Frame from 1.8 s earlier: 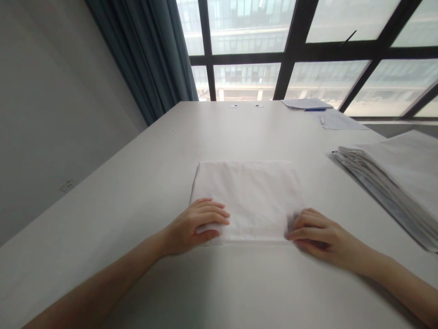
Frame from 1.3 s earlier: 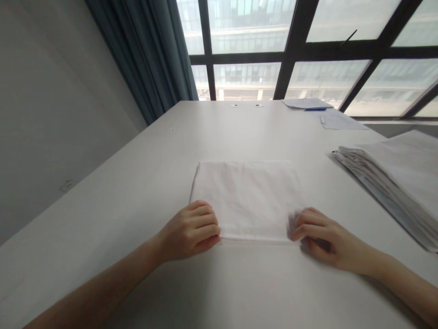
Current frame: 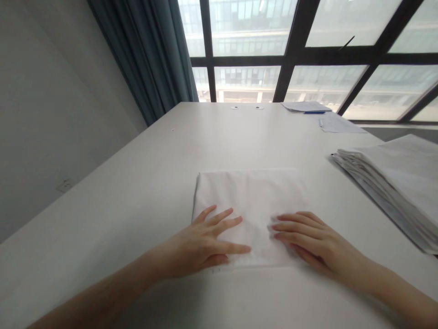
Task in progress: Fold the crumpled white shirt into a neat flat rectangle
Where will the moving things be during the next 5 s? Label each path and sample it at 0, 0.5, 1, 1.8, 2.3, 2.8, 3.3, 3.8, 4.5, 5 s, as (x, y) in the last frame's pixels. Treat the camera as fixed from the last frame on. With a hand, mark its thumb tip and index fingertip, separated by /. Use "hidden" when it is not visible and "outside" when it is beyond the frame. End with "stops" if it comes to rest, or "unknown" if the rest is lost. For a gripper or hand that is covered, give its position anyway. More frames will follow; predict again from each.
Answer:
folded white shirt: (253, 215) (258, 221) (256, 221) (256, 221) (256, 221) (256, 222) (260, 230) (260, 238) (262, 238) (266, 244)
left hand: (225, 256)/(248, 252) (227, 294)/(249, 263) (242, 199)/(245, 179) (233, 206)/(231, 180) (224, 197)/(219, 177) (208, 185)/(209, 176) (200, 170)/(207, 171) (209, 178)/(210, 172) (212, 179)/(213, 179) (217, 188)/(213, 184)
right hand: (292, 245)/(274, 240) (296, 266)/(272, 234) (262, 188)/(250, 177) (271, 197)/(267, 177) (281, 193)/(282, 175) (293, 181)/(295, 165) (299, 177)/(298, 170) (302, 172)/(298, 176) (308, 173)/(302, 176) (291, 187)/(281, 181)

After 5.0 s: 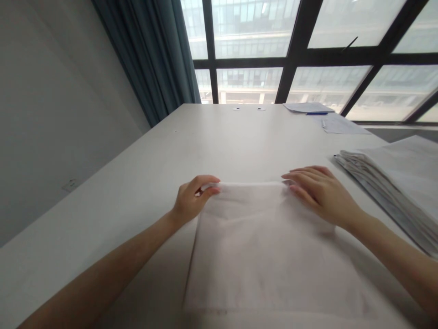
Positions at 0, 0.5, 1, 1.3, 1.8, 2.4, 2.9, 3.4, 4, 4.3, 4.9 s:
folded white shirt: (267, 242) (272, 252) (272, 253) (271, 253) (270, 256) (272, 255) (274, 249) (276, 245) (273, 244) (273, 243) (262, 233)
left hand: (219, 187)/(216, 183) (240, 204)/(235, 190) (248, 214)/(231, 211) (245, 214)/(236, 209) (252, 220)/(245, 216) (252, 217)/(242, 215) (241, 205)/(222, 203) (233, 192)/(221, 196) (220, 184)/(223, 180) (220, 185)/(222, 181) (211, 180)/(221, 172)
right hand: (292, 186)/(282, 181) (282, 204)/(288, 200) (279, 216)/(287, 207) (278, 210)/(295, 215) (273, 220)/(281, 213) (275, 209)/(286, 212) (291, 191)/(304, 197) (299, 186)/(311, 192) (298, 183)/(300, 188) (298, 184)/(300, 187) (303, 179)/(296, 175)

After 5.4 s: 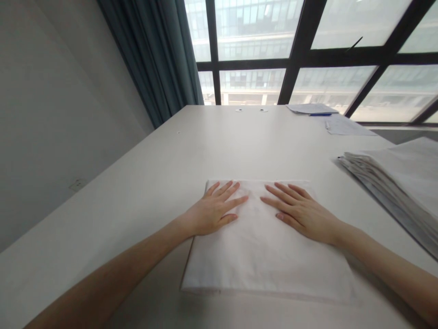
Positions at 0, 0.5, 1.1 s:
folded white shirt: (264, 233) (262, 218) (261, 217)
left hand: (235, 216)/(246, 199) (237, 203)/(242, 183) (249, 205)/(250, 182)
right hand: (278, 215)/(262, 199) (273, 199)/(261, 182) (266, 202)/(255, 186)

